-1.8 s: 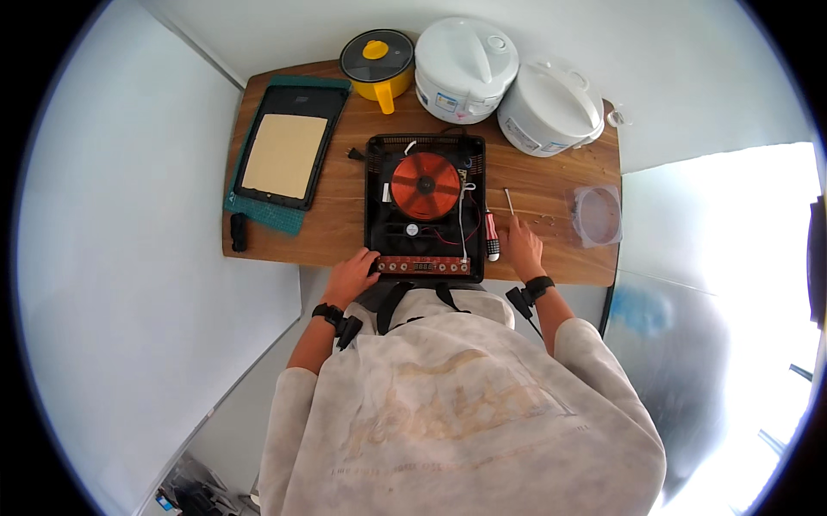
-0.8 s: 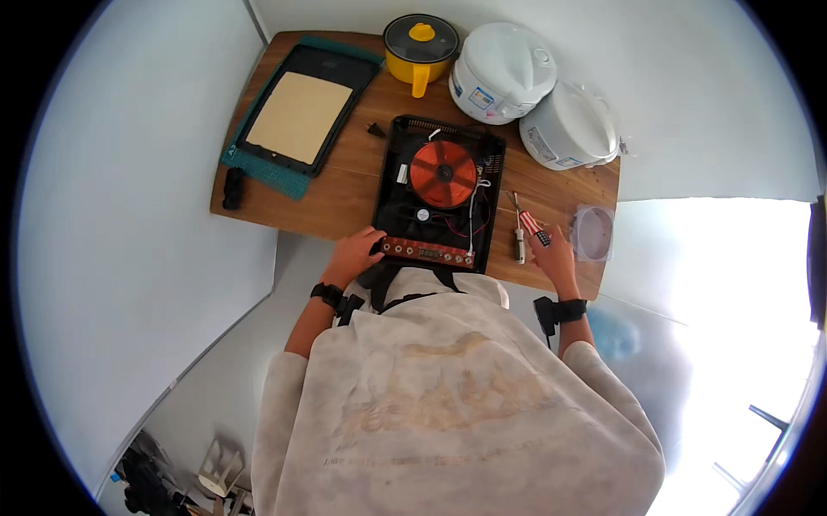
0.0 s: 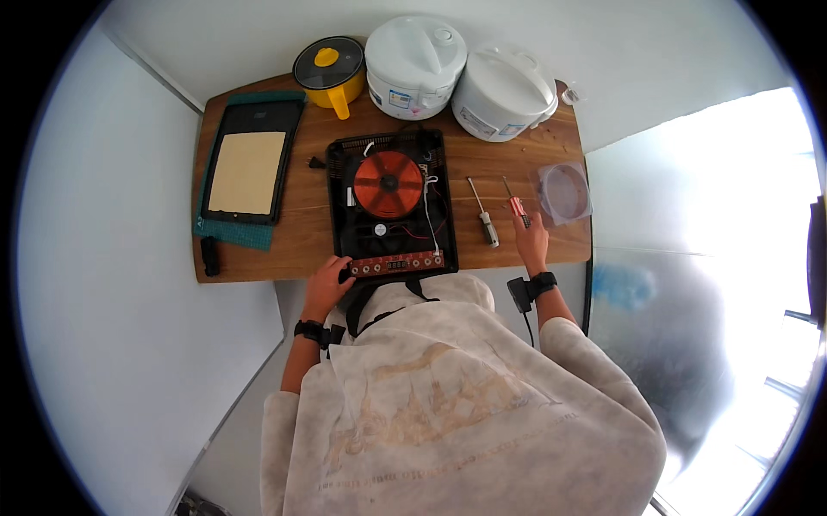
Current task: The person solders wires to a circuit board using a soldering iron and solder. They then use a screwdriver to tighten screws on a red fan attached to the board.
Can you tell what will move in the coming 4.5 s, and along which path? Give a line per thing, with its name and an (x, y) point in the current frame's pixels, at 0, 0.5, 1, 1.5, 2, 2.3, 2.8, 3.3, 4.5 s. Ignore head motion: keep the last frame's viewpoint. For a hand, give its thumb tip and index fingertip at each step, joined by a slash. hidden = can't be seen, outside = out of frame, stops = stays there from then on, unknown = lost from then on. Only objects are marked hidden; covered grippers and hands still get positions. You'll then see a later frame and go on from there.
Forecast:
screwdriver with stars-and-stripes handle: (517, 206) (512, 210) (489, 224) (502, 231) (514, 223) (515, 221) hidden hidden (404, 244)
right hand: (516, 217)/(525, 218) (520, 221)/(512, 221) (500, 217)/(486, 215) (504, 196)/(500, 202) (513, 179)/(502, 197) (507, 176)/(501, 199) (499, 180)/(494, 190) (498, 181)/(493, 191) (396, 261)/(402, 235)

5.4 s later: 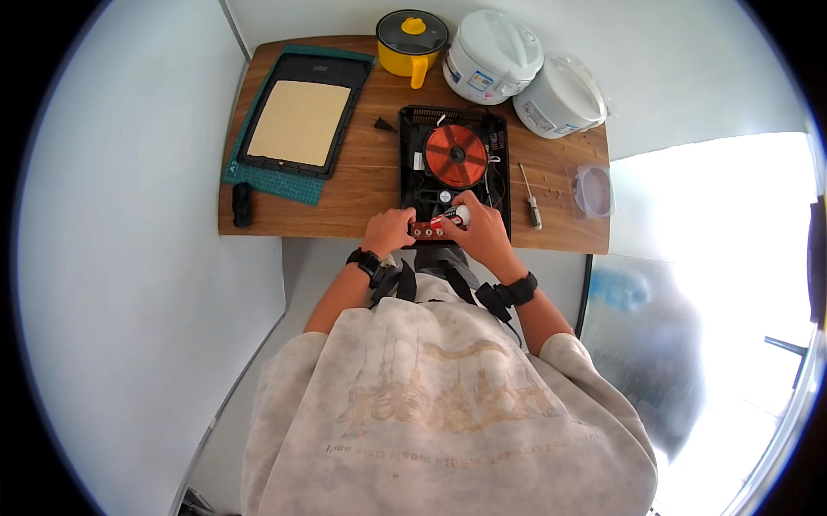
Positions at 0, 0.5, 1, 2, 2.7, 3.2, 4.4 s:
screwdriver with stars-and-stripes handle: (446, 218) (438, 218) (437, 218) (434, 218) (426, 221) stops
right hand: (443, 222)/(458, 206) (438, 220)/(451, 204) (436, 221)/(450, 205) (426, 221)/(447, 207) (426, 227)/(438, 205) (436, 227)/(442, 203) (435, 227)/(429, 205)

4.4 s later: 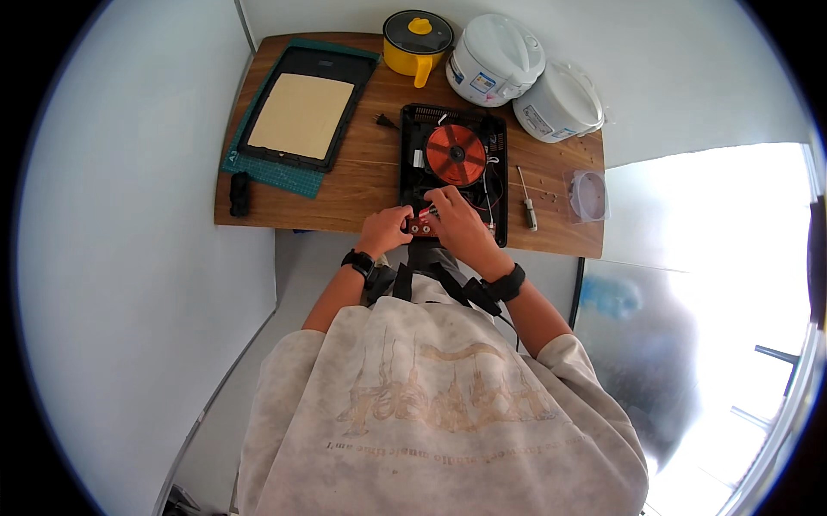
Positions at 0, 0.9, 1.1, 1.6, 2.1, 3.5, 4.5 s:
screwdriver with stars-and-stripes handle: (425, 213) (477, 204) (487, 206) (513, 199) (566, 193) (546, 219) (547, 219)
left hand: (409, 237)/(406, 223) (406, 232)/(411, 212) (417, 212)/(421, 199) (448, 183)/(450, 181) (469, 159)/(463, 179) (509, 176)/(507, 174) (513, 169)/(513, 168)
right hand: (435, 222)/(430, 200) (503, 204)/(511, 193) (522, 207)/(523, 203) (535, 202)/(533, 202) (580, 201)/(567, 206) (540, 243)/(546, 229) (542, 237)/(546, 231)

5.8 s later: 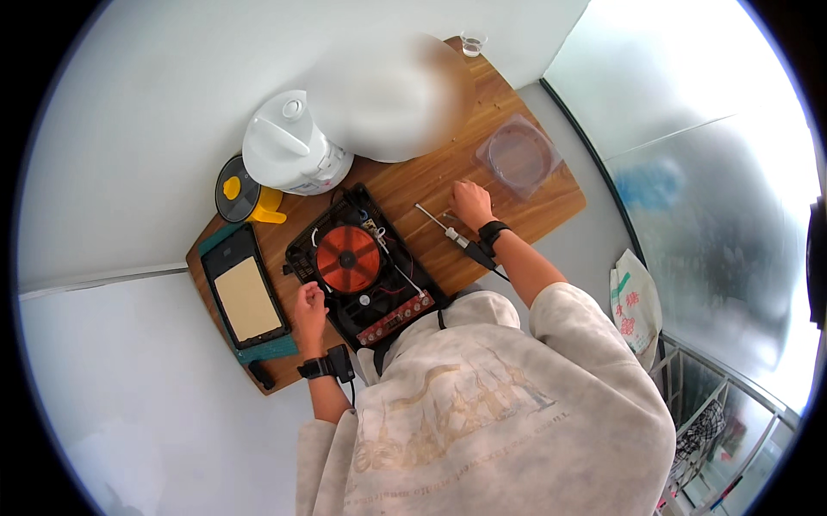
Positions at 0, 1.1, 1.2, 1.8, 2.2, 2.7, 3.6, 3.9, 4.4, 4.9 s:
left hand: (316, 290)/(314, 284) (336, 273)/(319, 254) (336, 274)/(319, 254) (339, 278)/(321, 255) stops
right hand: (456, 196)/(457, 196) (411, 245)/(403, 249) (410, 243)/(402, 248) (385, 241)/(386, 242) (380, 237)/(382, 236) (381, 240)/(383, 240) (373, 225)/(372, 221) (357, 219)/(356, 216) stops

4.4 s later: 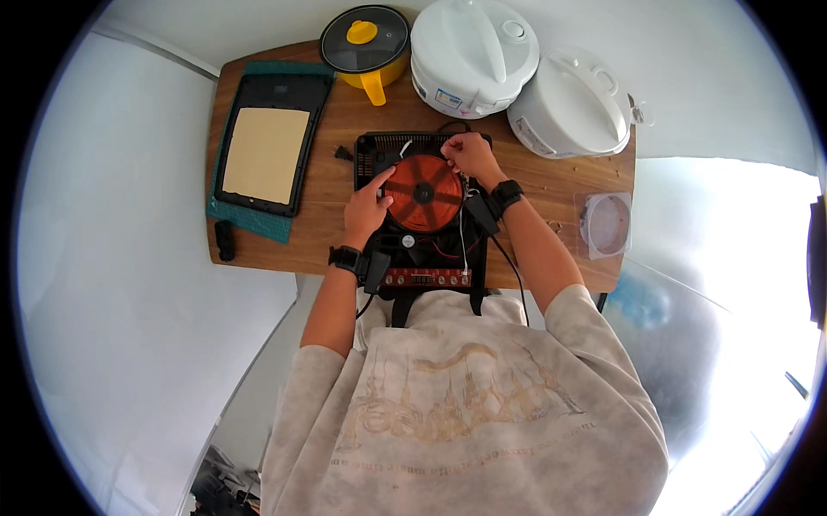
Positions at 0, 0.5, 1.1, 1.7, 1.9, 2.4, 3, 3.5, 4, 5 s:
screwdriver with stars-and-stripes handle: (569, 263) (569, 263) (569, 263) (569, 263) (569, 263) (569, 263) (569, 263) (569, 263) (591, 263) (595, 261)
left hand: (392, 200)/(392, 167) (392, 199)/(392, 167) (393, 199)/(392, 167) (392, 197)/(392, 166) (393, 199)/(392, 167) (390, 197)/(389, 167) (433, 202)/(438, 162) (434, 182)/(431, 156) (438, 152)/(436, 148) (435, 151)/(424, 147)
right hand: (443, 151)/(443, 153) (442, 155)/(443, 152) (441, 152)/(451, 151) (456, 154)/(447, 149) (455, 162)/(445, 157) (463, 158)/(452, 147) (532, 249)/(528, 245) (530, 248)/(526, 242) (530, 263)/(526, 260) (531, 264)/(525, 261)

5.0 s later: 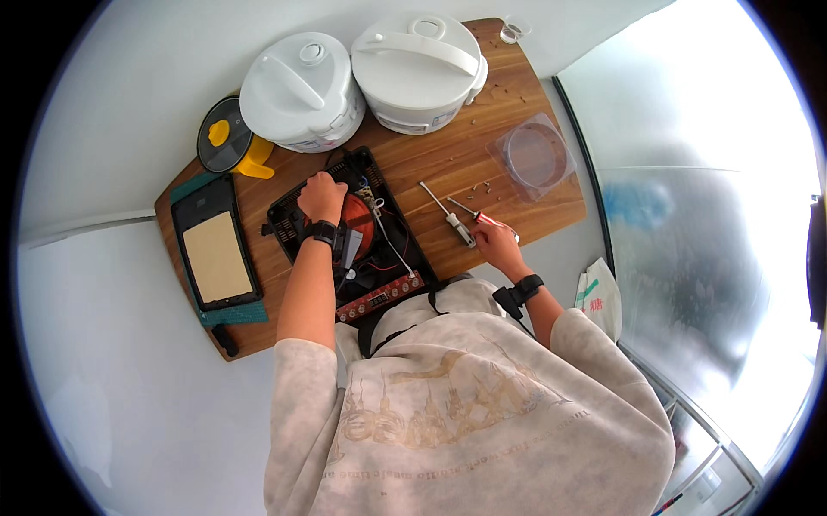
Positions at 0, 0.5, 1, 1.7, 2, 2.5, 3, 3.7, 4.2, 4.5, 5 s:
screwdriver with stars-and-stripes handle: (483, 218) (483, 219) (483, 219) (480, 218) (477, 214) (478, 215) (478, 215) (490, 215) (487, 213) (443, 193) (377, 177)
left hand: (337, 185)/(327, 187) (336, 186)/(329, 186) (336, 182)/(334, 187) (329, 195)/(334, 184) (328, 195)/(335, 183) (328, 195)/(335, 184) (330, 196)/(333, 183) (367, 245)/(344, 195) stops
right hand: (480, 235)/(475, 234) (479, 235)/(476, 235) (476, 235)/(472, 234) (475, 231)/(472, 232) (472, 226)/(468, 224) (471, 229)/(466, 227) (467, 233)/(471, 228) (500, 233)/(503, 215) (492, 232)/(497, 215) (457, 212)/(460, 192) (387, 190)/(390, 165)

